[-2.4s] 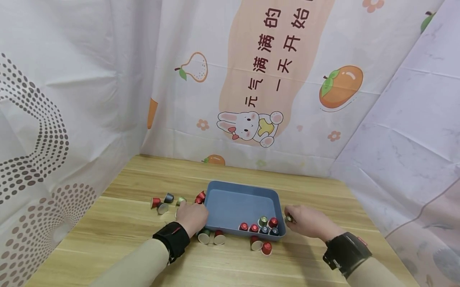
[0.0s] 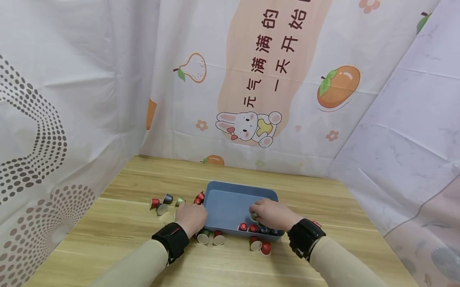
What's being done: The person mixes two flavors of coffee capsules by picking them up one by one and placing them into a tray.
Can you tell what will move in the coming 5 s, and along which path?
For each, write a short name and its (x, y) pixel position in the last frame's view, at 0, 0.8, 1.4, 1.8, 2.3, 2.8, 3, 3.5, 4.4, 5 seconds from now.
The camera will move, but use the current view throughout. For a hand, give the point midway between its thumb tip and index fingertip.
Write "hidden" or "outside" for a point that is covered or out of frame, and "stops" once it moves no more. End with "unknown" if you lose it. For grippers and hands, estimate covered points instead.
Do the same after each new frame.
red coffee capsule: (255, 243) (255, 243) (255, 243) (255, 243) (255, 243) (255, 243) (255, 243) (255, 245) (258, 249) (260, 252)
right hand: (259, 219) (258, 222) (258, 217) (257, 222) (258, 227) (259, 236) (257, 243) (259, 249) (262, 253) (262, 255)

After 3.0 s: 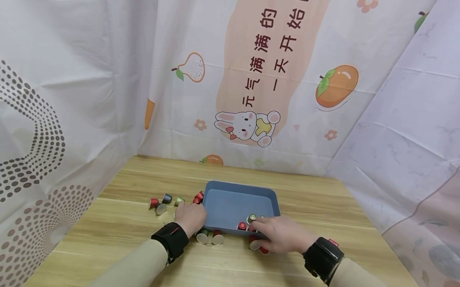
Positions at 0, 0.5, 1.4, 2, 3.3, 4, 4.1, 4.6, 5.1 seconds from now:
red coffee capsule: (254, 243) (254, 245) (257, 248) (259, 251) (256, 253) (256, 252) (256, 252) (254, 244) (252, 238)
right hand: (256, 242) (258, 248) (261, 252) (261, 254) (253, 256) (255, 258) (256, 258) (254, 250) (253, 244)

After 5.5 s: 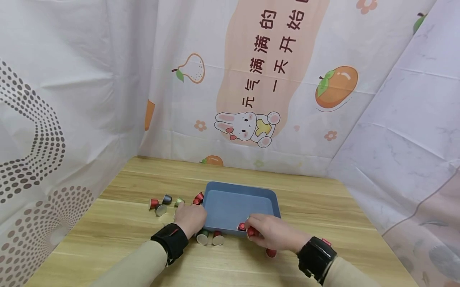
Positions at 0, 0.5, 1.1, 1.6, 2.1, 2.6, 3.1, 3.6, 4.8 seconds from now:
red coffee capsule: (252, 232) (252, 225) (248, 218) (244, 216) stops
right hand: (253, 238) (252, 229) (252, 221) (247, 219) (247, 218) (246, 219) (247, 217) (253, 219) (269, 254)

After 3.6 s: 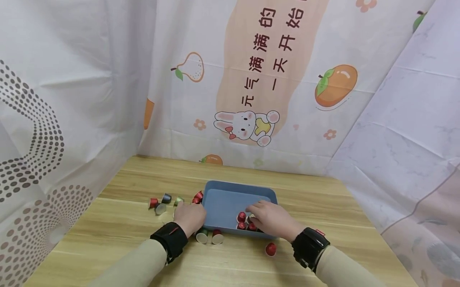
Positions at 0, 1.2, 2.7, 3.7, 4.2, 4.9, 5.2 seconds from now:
red coffee capsule: (270, 250) (268, 248) (267, 250) (267, 229) (270, 212) stops
right hand: (252, 218) (269, 252) (269, 255) (269, 234) (272, 217) (272, 212) (272, 212)

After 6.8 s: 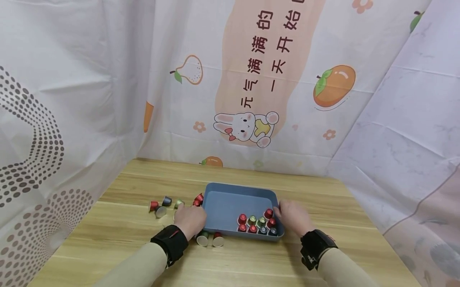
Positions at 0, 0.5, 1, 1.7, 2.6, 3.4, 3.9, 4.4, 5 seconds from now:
red coffee capsule: (218, 239) (218, 239) (218, 239) (218, 239) hidden hidden hidden hidden (232, 238)
left hand: (203, 225) (202, 226) (201, 226) (204, 215) (228, 242) (232, 248) (229, 248) (227, 252) (237, 243)

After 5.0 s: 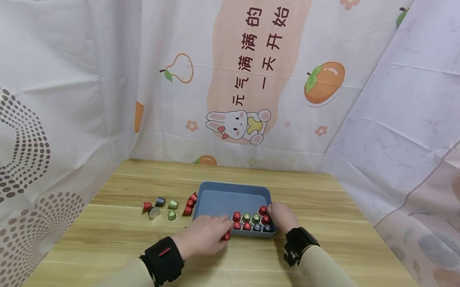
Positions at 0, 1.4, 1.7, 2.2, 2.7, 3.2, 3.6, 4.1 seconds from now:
red coffee capsule: (226, 236) (225, 221) stops
left hand: (231, 241) (231, 224) (232, 224) (230, 223) (229, 221) (222, 227) (213, 232) (207, 239)

